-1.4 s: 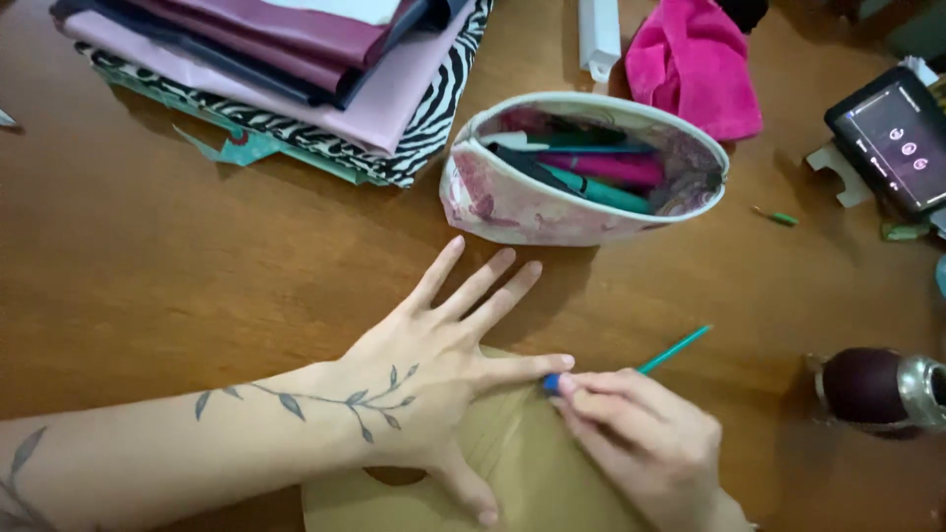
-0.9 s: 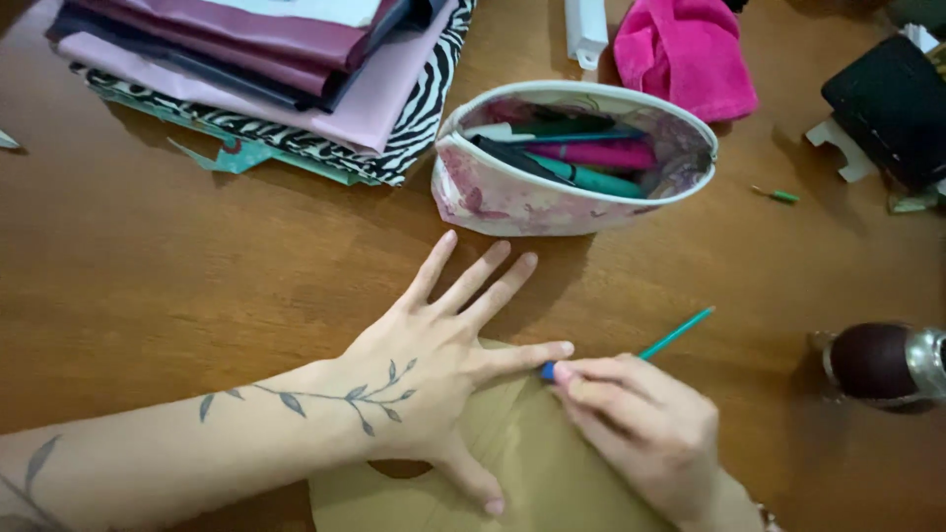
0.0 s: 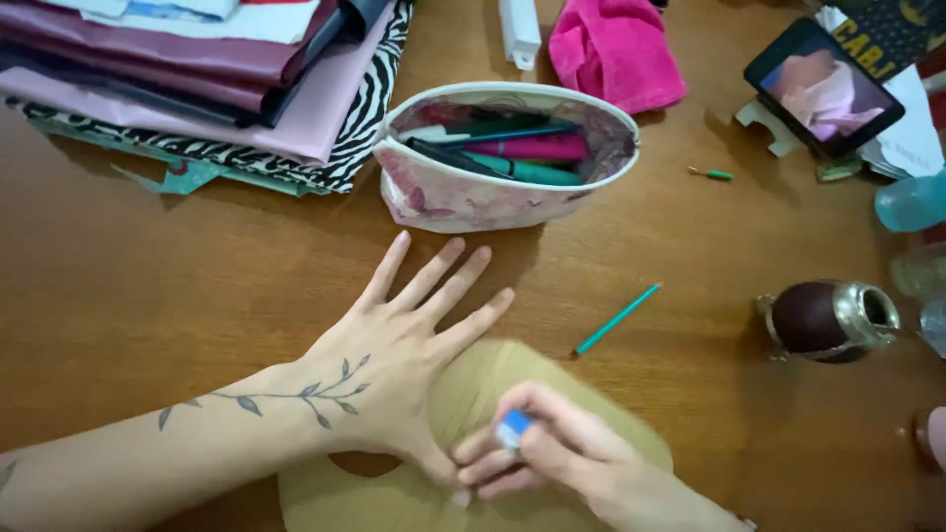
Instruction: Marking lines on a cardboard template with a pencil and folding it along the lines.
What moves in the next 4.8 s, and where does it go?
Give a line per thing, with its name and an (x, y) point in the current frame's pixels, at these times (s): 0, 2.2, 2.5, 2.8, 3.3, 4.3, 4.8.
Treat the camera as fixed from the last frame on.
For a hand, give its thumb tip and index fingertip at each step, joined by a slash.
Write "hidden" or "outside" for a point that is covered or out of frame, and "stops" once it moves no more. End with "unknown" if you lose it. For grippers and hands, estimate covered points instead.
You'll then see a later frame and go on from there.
tan cardboard template: (480, 443) (520, 370) (459, 389) (444, 426) (478, 450) (500, 406) (500, 406)
teal pencil: (616, 319) (616, 319) (616, 319) (616, 319) (676, 352) (631, 414) (614, 439)
blue eraser: (513, 429) (725, 232) (713, 352) hidden hidden (722, 344) (722, 344)
left hand: (464, 511)/(513, 293) (487, 400)/(533, 379) (475, 447)/(524, 432) outside/(465, 522) (396, 502)/(434, 471) (380, 416)/(423, 376) (374, 469)/(430, 391)
right hand: (528, 406)/(500, 396) (732, 241)/(731, 222) (717, 364)/(706, 337) (673, 341)/(644, 300) (657, 361)/(661, 357) (404, 393)/(383, 369) (569, 470)/(600, 406)

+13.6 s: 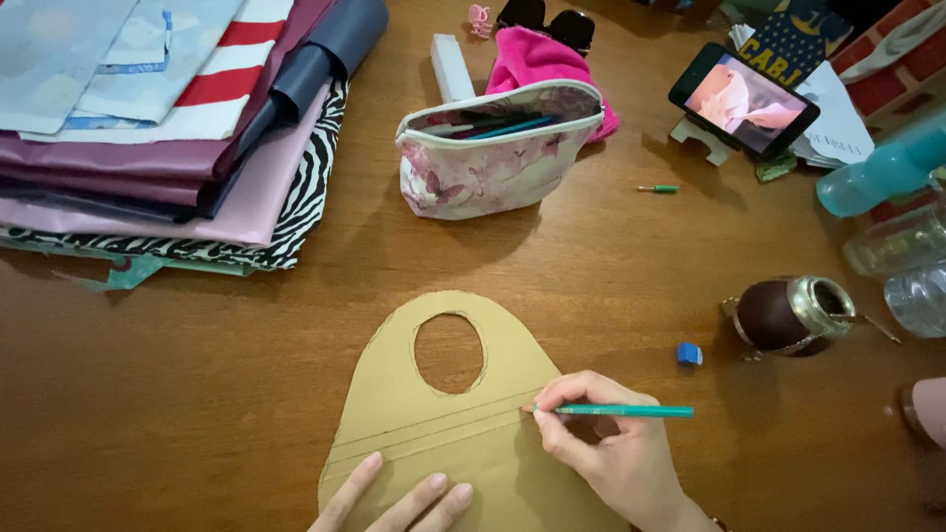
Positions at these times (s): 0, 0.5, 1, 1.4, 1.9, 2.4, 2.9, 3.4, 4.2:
left hand: outside/(478, 505) (492, 502)/(549, 455) (483, 503)/(545, 451) (480, 512)/(543, 448) (477, 520)/(541, 448) stops

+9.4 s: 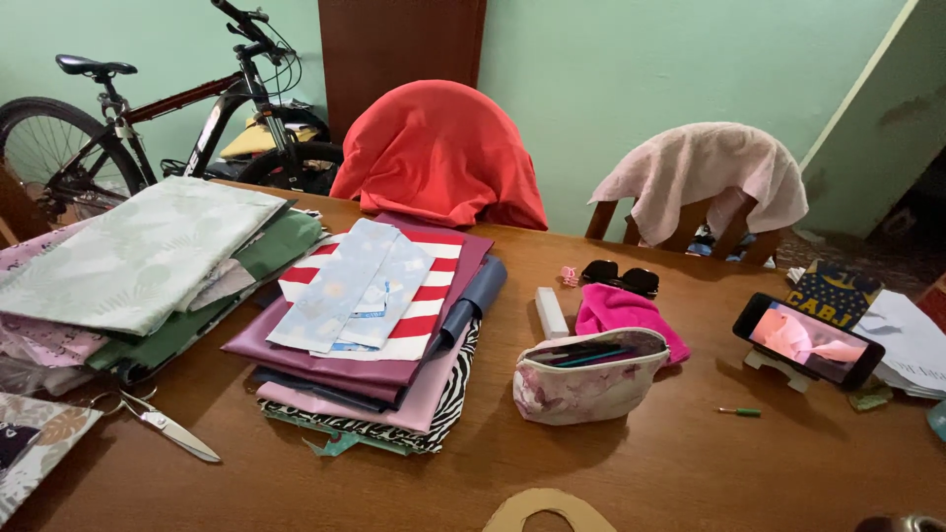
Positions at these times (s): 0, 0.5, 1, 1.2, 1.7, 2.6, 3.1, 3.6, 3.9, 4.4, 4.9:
tan cardboard template: (550, 514) (550, 514) (550, 514) (550, 514) (550, 514) (550, 514) (574, 510) outside outside outside outside

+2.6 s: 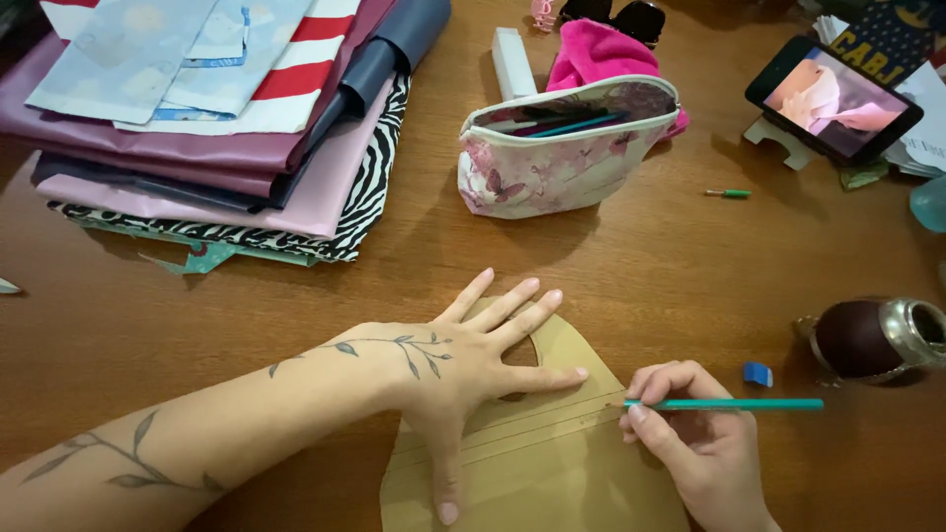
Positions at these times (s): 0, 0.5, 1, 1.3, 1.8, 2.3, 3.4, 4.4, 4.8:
tan cardboard template: (529, 443) (521, 450) (490, 454) (473, 456) (483, 453) (468, 472) (489, 459) (491, 469) (491, 454)
teal pencil: (717, 403) (671, 443) (654, 464) (661, 456) outside outside outside outside outside
left hand: (435, 526)/(589, 376) (441, 489)/(566, 368) (426, 470)/(428, 363) (403, 463)/(399, 366) (368, 466)/(361, 367) (372, 501)/(375, 429) (372, 510)/(384, 460) (380, 521)/(397, 474) (372, 505)/(375, 461)
right hand: (633, 410)/(646, 409) (618, 415)/(602, 381) (599, 435)/(608, 396) (602, 446)/(608, 408) (628, 476)/(641, 438) (623, 502)/(640, 453) (618, 503)/(642, 443) (642, 485)/(641, 465) (637, 495)/(664, 442)

